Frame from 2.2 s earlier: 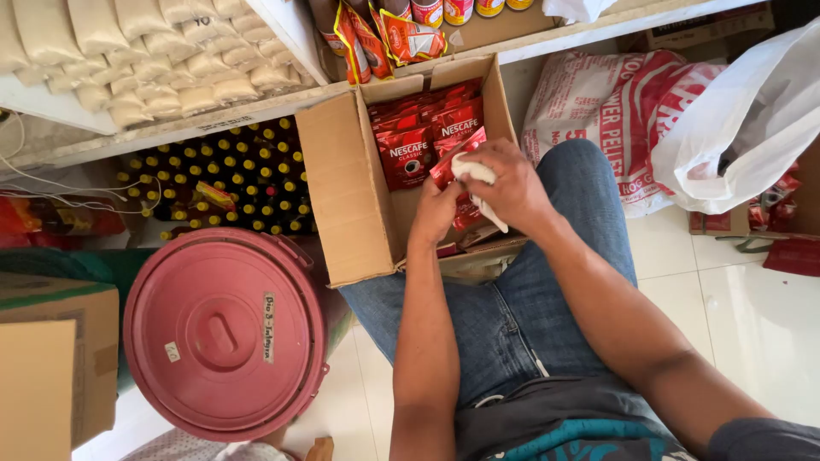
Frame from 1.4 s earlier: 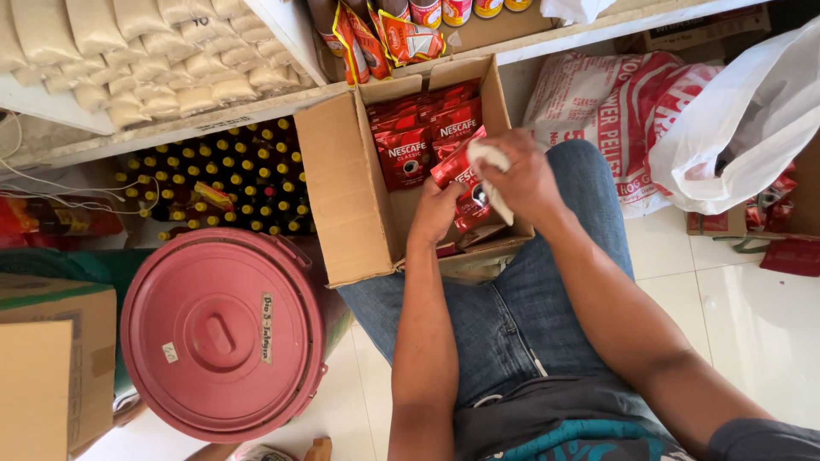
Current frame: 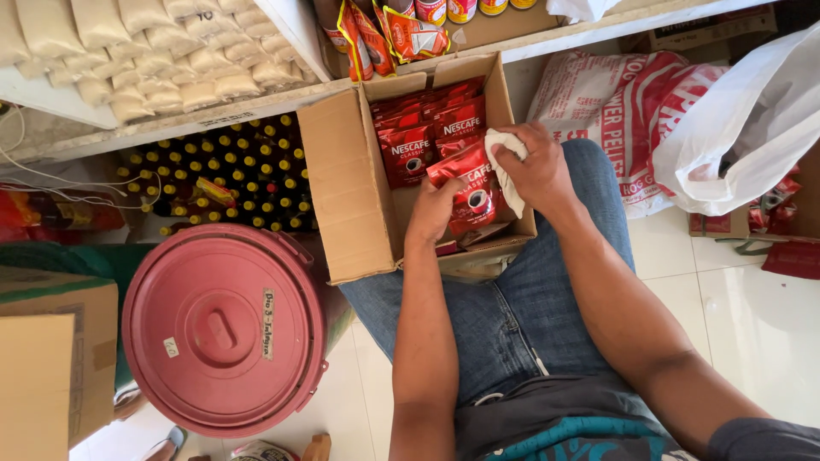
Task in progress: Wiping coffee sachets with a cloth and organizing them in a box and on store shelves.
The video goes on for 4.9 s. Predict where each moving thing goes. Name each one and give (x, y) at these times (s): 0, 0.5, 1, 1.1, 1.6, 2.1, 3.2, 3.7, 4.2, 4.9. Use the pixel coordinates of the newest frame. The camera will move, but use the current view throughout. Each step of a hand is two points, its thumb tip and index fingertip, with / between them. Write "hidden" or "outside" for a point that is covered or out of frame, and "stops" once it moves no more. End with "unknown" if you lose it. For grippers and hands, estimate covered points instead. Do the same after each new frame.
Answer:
red Nescafe coffee sachet: (468, 187) (473, 190) (472, 183) (472, 183) (473, 186) (467, 191) (462, 186) (461, 175) (460, 159) (450, 151)
white cloth: (506, 166) (501, 167) (510, 160) (507, 162) (497, 170) (481, 182) (469, 195) (481, 177) (496, 161) (468, 175)
left hand: (469, 187)/(469, 178) (472, 190)/(471, 167) (464, 189)/(461, 170) (468, 188)/(466, 168) (470, 192)/(469, 172) (418, 160)/(455, 158) (408, 156)/(443, 156) (426, 150)/(459, 150) (439, 151)/(455, 142) (445, 146)/(456, 145)
right hand: (497, 152)/(498, 133) (494, 150)/(492, 133) (501, 146)/(505, 129) (498, 148)/(501, 129) (490, 158)/(488, 138) (475, 172)/(469, 151) (459, 187)/(453, 169) (472, 170)/(468, 146) (488, 149)/(498, 125) (462, 169)/(470, 146)

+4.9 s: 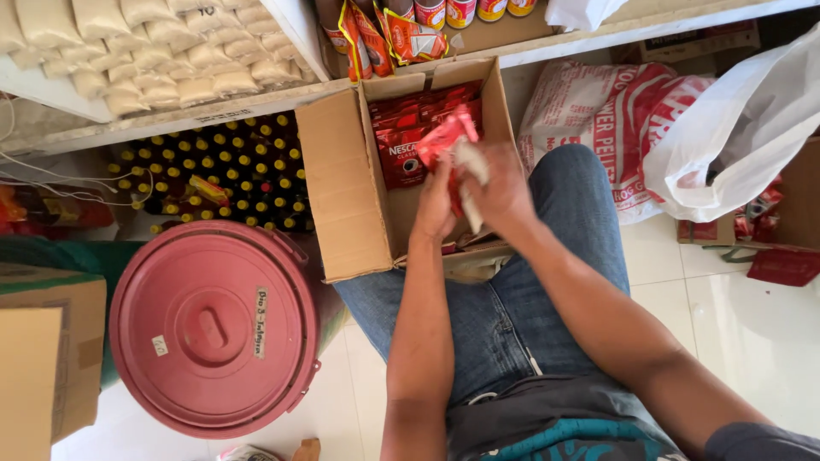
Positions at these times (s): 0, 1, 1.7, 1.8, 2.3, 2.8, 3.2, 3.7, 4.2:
red Nescafe coffee sachet: (452, 156) (452, 168) (450, 163) (455, 166) (438, 158) (438, 161) (434, 160) (439, 161) (430, 162)
white cloth: (470, 179) (489, 178) (471, 193) (487, 174) (463, 213) (474, 192) (470, 196) (470, 191) (483, 185)
left hand: (447, 150)/(458, 151) (428, 154)/(451, 155) (413, 151)/(452, 149) (415, 152)/(456, 150) (391, 156)/(430, 144) (386, 160)/(431, 147) (383, 157)/(425, 146) (392, 154)/(432, 141) (376, 158)/(419, 143)
right hand: (464, 173)/(472, 151) (483, 170)/(479, 148) (459, 189)/(455, 164) (478, 167)/(478, 143) (448, 212)/(443, 193) (465, 188)/(460, 166) (462, 196)/(453, 176) (460, 187)/(454, 164) (475, 175)/(471, 154)

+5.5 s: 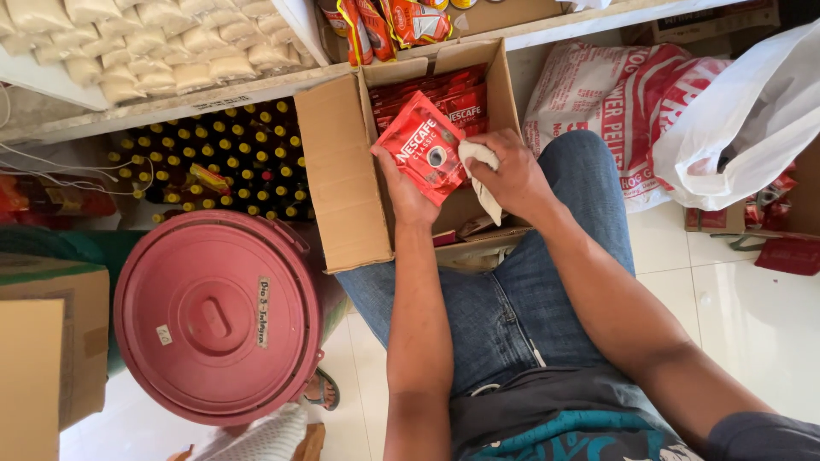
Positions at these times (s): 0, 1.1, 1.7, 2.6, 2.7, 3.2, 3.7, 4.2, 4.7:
white cloth: (480, 174) (470, 188) (477, 180) (467, 192) (467, 191) (462, 198) (471, 195) (476, 176) (473, 186)
left hand: (371, 146)/(412, 126) (372, 145)/(407, 126) (372, 146)/(408, 127) (387, 134)/(420, 136) (389, 132)/(422, 134) (385, 134)/(419, 134) (382, 138)/(415, 135) (375, 141)/(406, 125) (399, 145)/(402, 135)
right hand: (469, 164)/(469, 140) (458, 178)/(452, 158) (468, 171)/(468, 151) (458, 181)/(452, 167) (456, 184)/(454, 164) (451, 187)/(444, 175) (464, 183)/(456, 174) (470, 161)/(468, 149) (464, 168)/(469, 157)

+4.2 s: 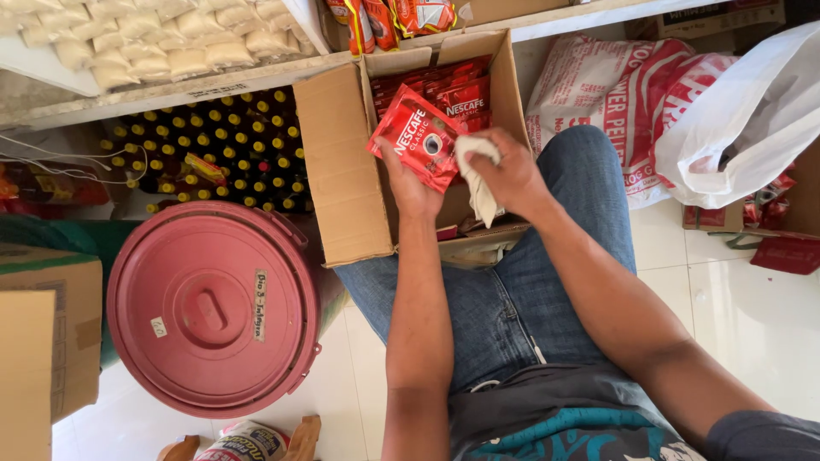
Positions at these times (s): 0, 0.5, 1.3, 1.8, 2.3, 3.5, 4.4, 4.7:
red Nescafe coffee sachet: (419, 137) (415, 131) (418, 128) (423, 122) (418, 112) (415, 115) (420, 113) (426, 112)
white cloth: (477, 174) (474, 184) (474, 173) (482, 167) (464, 186) (462, 183) (467, 184) (481, 176)
left hand: (375, 137)/(407, 121) (399, 141)/(402, 131) (411, 139)/(409, 129) (420, 136)/(418, 129) (421, 132)/(423, 126) (433, 132)/(424, 125) (432, 133)/(434, 126) (441, 133)/(441, 127)
right hand: (471, 158)/(469, 147) (465, 165)/(470, 155) (463, 155)/(471, 140) (471, 146)/(479, 130) (449, 172)/(453, 153) (447, 169)/(456, 146) (447, 168)/(458, 147) (465, 156)/(470, 138)

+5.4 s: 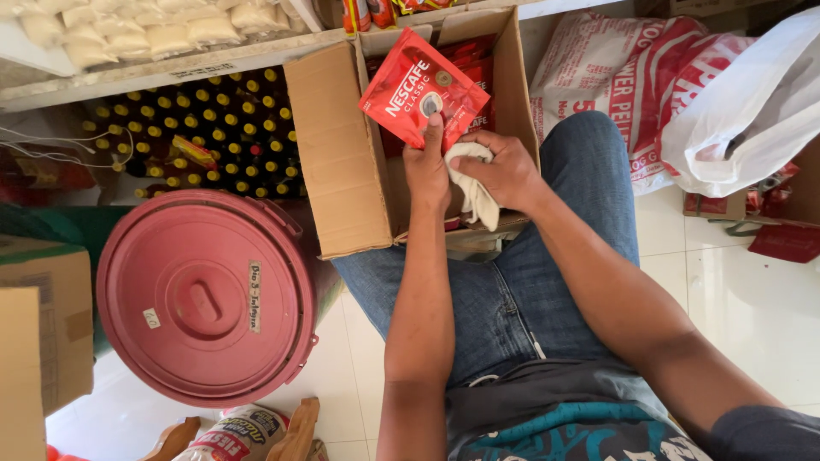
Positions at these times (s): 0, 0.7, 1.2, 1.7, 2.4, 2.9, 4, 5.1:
red Nescafe coffee sachet: (424, 93) (427, 102) (430, 105) (436, 105) (427, 95) (432, 94) (441, 89) (445, 125)
white cloth: (473, 181) (484, 162) (492, 154) (497, 152) (477, 171) (476, 177) (484, 173) (487, 166)
left hand: (434, 119)/(435, 114) (444, 116)/(441, 105) (450, 119)/(445, 108) (454, 115)/(458, 129) (442, 118)/(441, 112) (443, 117)/(445, 117) (446, 118)/(443, 112) (424, 123)/(452, 94)
right hand: (452, 166)/(453, 150) (466, 138)/(474, 121) (481, 125)/(489, 110) (484, 124)/(492, 109) (463, 146)/(468, 132) (457, 147)/(467, 137) (462, 148)/(473, 143) (468, 148)/(474, 134)

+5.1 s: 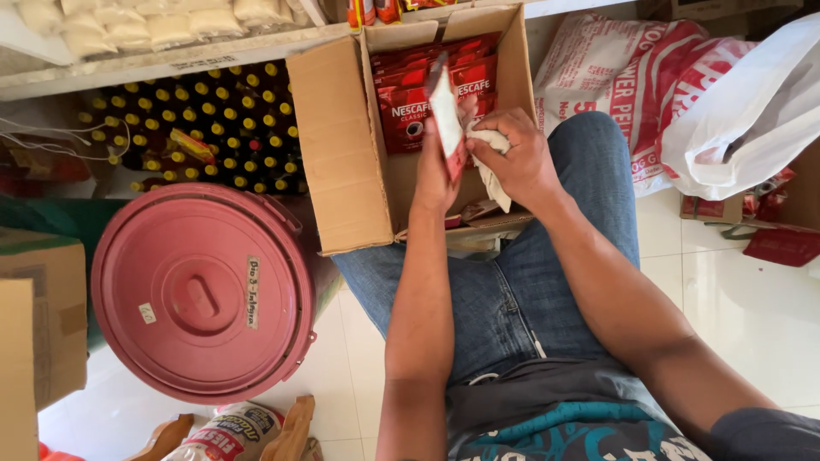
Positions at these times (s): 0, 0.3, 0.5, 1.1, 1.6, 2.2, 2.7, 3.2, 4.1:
red Nescafe coffee sachet: (446, 120) (478, 129) (475, 130) (428, 115) (415, 107) (416, 107) (406, 109) (415, 103) (416, 102)
white cloth: (488, 161) (499, 157) (496, 151) (481, 150) (469, 168) (478, 158) (476, 161) (484, 152) (477, 156)
left hand: (425, 118)/(453, 89) (465, 120)/(467, 104) (473, 123)/(475, 116) (434, 127)/(439, 122) (422, 126)/(416, 119) (416, 125)/(417, 118) (402, 121)/(415, 115) (414, 120)/(426, 118) (414, 119)/(424, 114)
right hand: (469, 143)/(475, 130) (480, 144)/(486, 128) (486, 139)/(493, 112) (469, 142)/(472, 117) (458, 164)/(455, 138) (469, 151)/(469, 127) (466, 150)/(460, 123) (478, 141)/(477, 116) (468, 146)/(467, 117)

